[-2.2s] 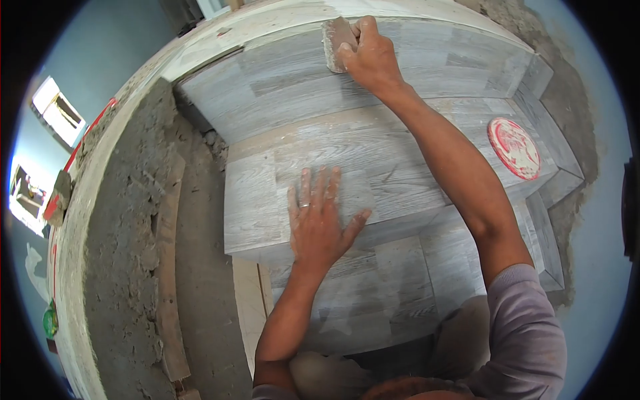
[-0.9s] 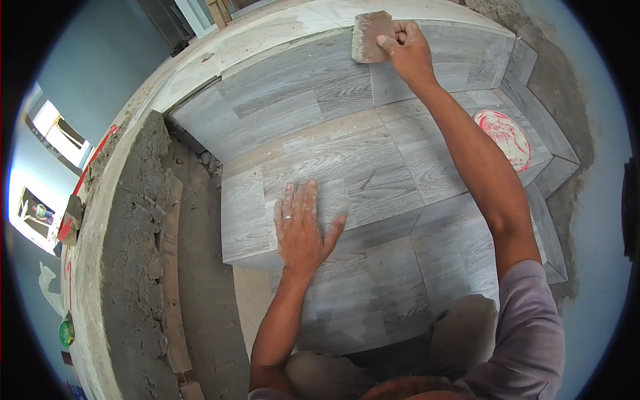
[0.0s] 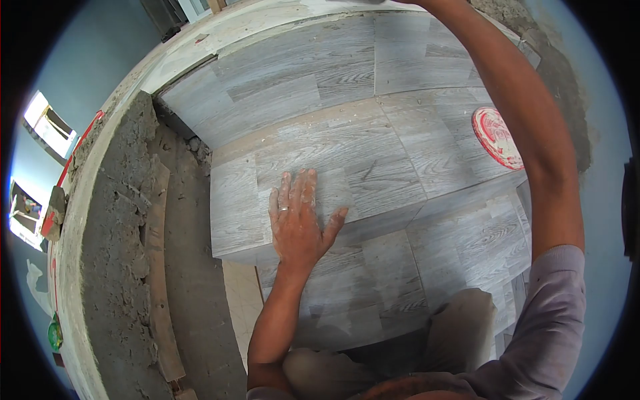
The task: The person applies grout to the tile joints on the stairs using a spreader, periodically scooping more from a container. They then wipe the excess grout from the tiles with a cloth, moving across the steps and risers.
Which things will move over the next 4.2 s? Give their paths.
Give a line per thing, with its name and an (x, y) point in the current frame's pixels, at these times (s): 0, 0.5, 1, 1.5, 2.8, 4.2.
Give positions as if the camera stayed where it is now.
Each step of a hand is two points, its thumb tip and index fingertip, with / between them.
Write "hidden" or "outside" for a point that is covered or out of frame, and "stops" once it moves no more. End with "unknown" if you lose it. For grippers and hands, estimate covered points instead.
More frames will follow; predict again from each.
flat grout spreader: (343, 8) (350, 11) (356, 14) (324, 13) (225, 36) (509, 129)

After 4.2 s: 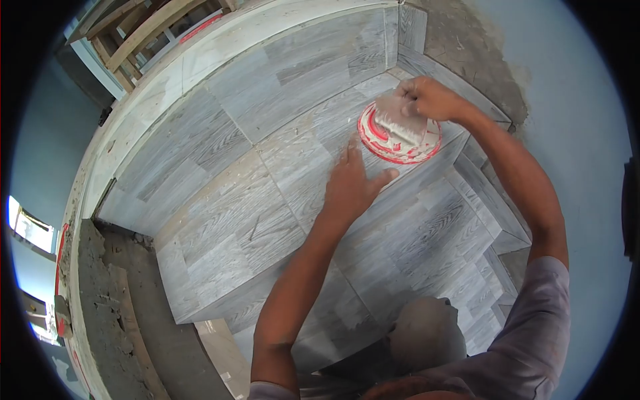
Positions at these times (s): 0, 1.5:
flat grout spreader: (400, 118) (412, 84)
left hand: (394, 169)/(351, 132) (413, 154)/(361, 115)
right hand: (409, 105)/(398, 96) (421, 82)/(417, 68)

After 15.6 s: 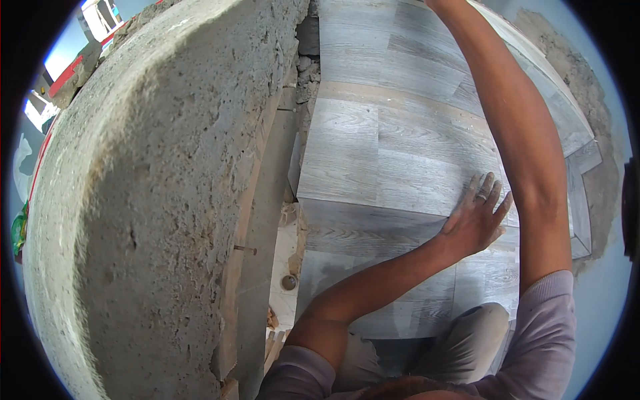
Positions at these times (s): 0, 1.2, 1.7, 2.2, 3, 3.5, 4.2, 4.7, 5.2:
flat grout spreader: hidden (399, 5) hidden hidden (383, 2) (419, 20) (461, 48) (470, 93) (386, 59)

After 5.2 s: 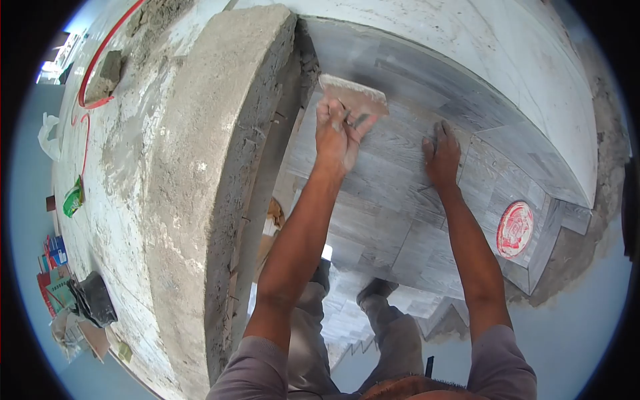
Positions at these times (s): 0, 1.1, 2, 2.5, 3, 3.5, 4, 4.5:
flat grout spreader: (353, 98) (344, 42) (340, 39) (346, 59) (351, 62) (353, 66) (342, 64) (379, 68)
left hand: (337, 94)/(340, 91) (320, 38)/(324, 40) (312, 33)/(324, 38) (322, 50)/(331, 53) (325, 52)/(332, 57) (328, 57)/(334, 61) (316, 54)/(324, 57) (354, 63)/(357, 69)

